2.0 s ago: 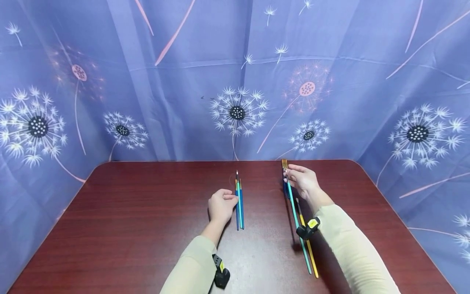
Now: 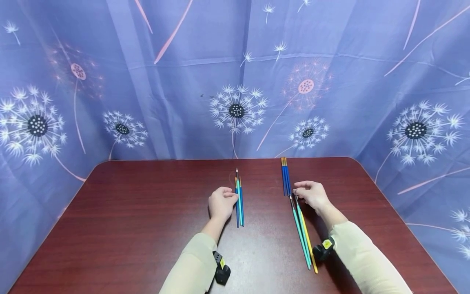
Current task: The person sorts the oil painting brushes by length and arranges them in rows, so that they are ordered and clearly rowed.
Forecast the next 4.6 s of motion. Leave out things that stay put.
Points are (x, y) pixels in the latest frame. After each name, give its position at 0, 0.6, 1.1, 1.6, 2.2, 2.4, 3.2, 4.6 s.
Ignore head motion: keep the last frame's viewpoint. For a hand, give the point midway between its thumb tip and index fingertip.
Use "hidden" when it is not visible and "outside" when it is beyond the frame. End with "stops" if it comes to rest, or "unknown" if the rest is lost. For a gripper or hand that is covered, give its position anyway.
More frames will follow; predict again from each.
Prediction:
right hand: (298, 188) (299, 188) (297, 181) (285, 175) (264, 175) (257, 174) (244, 176) (243, 177)

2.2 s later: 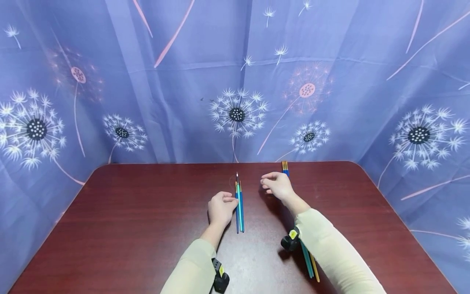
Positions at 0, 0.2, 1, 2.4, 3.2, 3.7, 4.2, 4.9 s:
short blue paintbrush: (242, 207) (242, 207) (242, 207) (246, 207) (250, 204) (253, 202) (259, 206) (274, 203)
right hand: (265, 179) (257, 178) (244, 180) (244, 181) (246, 182) (247, 181) (254, 178) (267, 178)

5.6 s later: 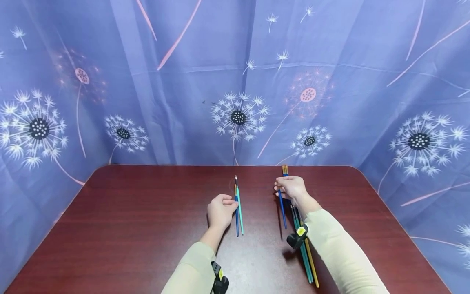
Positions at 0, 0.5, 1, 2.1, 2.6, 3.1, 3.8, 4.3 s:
short blue paintbrush: (282, 204) (287, 201) (292, 199) (296, 185) (293, 184) (290, 187) stops
right hand: (279, 181) (285, 180) (291, 179) (297, 167) (297, 167) (299, 168) (283, 171) (265, 172)

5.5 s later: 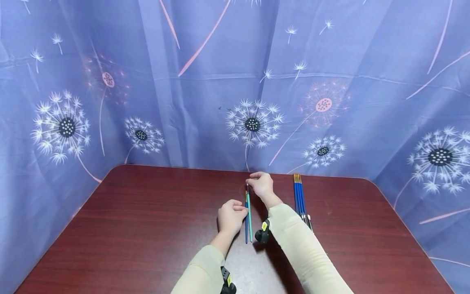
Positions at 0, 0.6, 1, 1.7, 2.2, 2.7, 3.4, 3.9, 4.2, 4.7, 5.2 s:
long mint green paintbrush: (250, 212) (249, 212) (251, 212) (257, 211) (263, 212) (280, 213) (310, 221) (321, 237) (322, 246) (323, 250) (321, 250)
right hand: (250, 179) (249, 183) (249, 184) (257, 179) (265, 177) (279, 177) (307, 186) (315, 199) (315, 206) (317, 211) (316, 214)

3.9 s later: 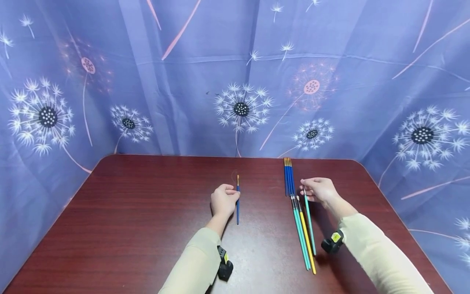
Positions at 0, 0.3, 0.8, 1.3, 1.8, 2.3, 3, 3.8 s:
long mint green paintbrush: (309, 218) (310, 226) (311, 229) stops
short blue paintbrush: (238, 199) (238, 199) (240, 199) (241, 197) (240, 193) (241, 188) (252, 189) (273, 181)
left hand: (239, 189) (239, 189) (241, 188) (247, 189) (244, 189) (244, 183) (255, 177) (275, 172)
right hand: (303, 183) (304, 189) (306, 194) stops

